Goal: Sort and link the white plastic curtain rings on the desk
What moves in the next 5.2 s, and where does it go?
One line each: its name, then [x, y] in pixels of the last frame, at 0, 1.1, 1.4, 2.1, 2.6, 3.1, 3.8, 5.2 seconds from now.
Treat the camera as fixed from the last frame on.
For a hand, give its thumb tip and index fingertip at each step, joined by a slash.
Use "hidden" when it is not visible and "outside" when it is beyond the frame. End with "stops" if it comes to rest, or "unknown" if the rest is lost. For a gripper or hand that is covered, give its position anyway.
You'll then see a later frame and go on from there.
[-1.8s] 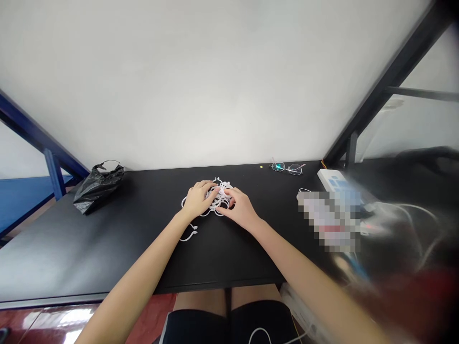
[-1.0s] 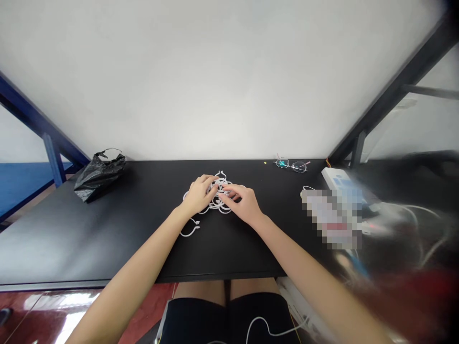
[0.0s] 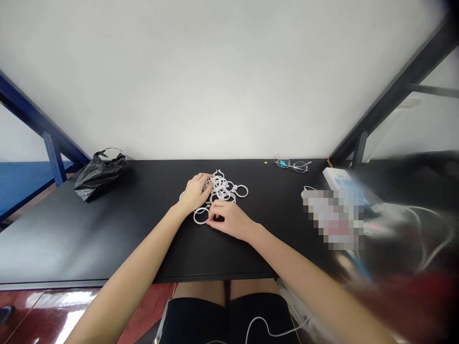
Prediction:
right hand: [208, 221]/[211, 224] [232, 189]/[232, 184] [225, 192]/[228, 185] [225, 193]/[226, 184] [225, 192]/[226, 184] [226, 192]/[225, 186] stops

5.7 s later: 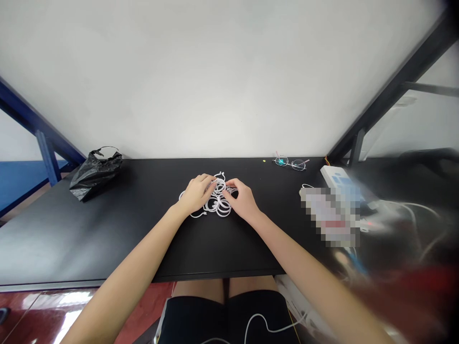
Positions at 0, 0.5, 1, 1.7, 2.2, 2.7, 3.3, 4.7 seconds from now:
left hand: [216, 183]/[218, 182] [216, 184]/[217, 182] [216, 184]/[218, 182] [216, 184]/[218, 182] [216, 184]/[218, 182] [217, 184]/[218, 182] [217, 185]/[218, 182] [226, 192]/[225, 174]

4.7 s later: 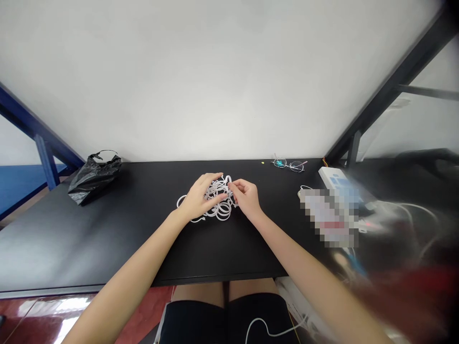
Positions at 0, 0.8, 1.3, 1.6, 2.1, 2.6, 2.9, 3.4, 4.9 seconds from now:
left hand: [225, 194]/[224, 176] [227, 194]/[229, 183] [226, 194]/[228, 185] [226, 195]/[225, 192] [226, 196]/[223, 196] [227, 195]/[223, 196] stops
right hand: [229, 183]/[230, 191] [230, 183]/[228, 186] [226, 187]/[223, 185] [224, 188]/[224, 189] [224, 188]/[224, 191] [224, 187]/[224, 190] [224, 187]/[225, 190] [224, 187]/[224, 190] [222, 191]/[223, 193]

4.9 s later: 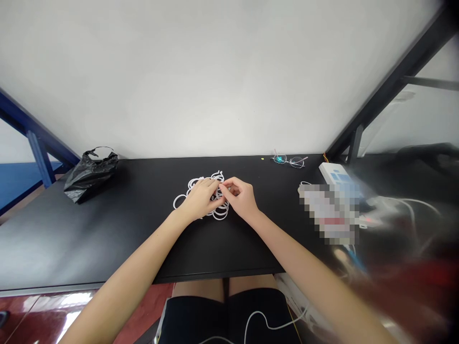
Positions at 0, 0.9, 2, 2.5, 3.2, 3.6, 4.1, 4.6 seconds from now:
left hand: [224, 194]/[220, 196] [224, 195]/[220, 196] [223, 197]/[219, 197] [225, 197]/[220, 196] [224, 194]/[222, 193] [224, 191]/[223, 184] stops

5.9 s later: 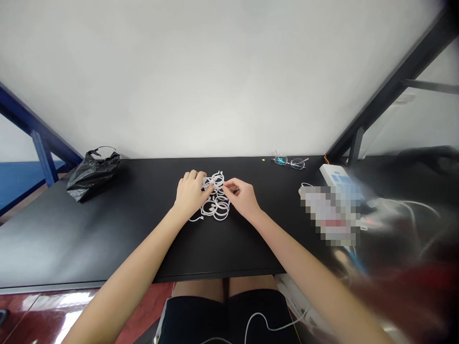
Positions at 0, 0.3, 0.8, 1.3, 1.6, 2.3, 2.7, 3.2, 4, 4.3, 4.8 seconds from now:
right hand: [223, 188]/[223, 189] [227, 187]/[225, 189] [225, 190]/[223, 192] [225, 189]/[224, 191] [224, 191]/[223, 193] [229, 183]/[228, 187] [233, 181]/[230, 184] [238, 183]/[230, 182] [235, 181]/[230, 182] stops

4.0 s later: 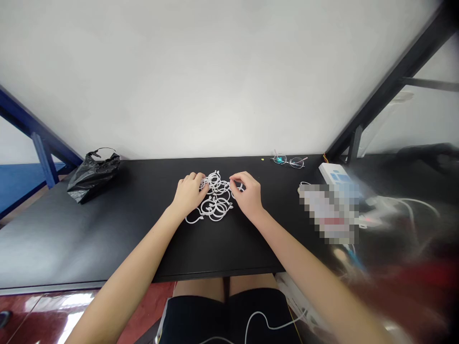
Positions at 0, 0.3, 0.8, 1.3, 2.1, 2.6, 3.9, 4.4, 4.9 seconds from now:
right hand: [234, 181]/[229, 182] [233, 181]/[228, 183] [232, 182]/[227, 184] [228, 184]/[225, 186] [227, 193]/[222, 193] [227, 193]/[224, 192] [228, 193]/[224, 194] [226, 193]/[223, 195] [223, 196]/[222, 198]

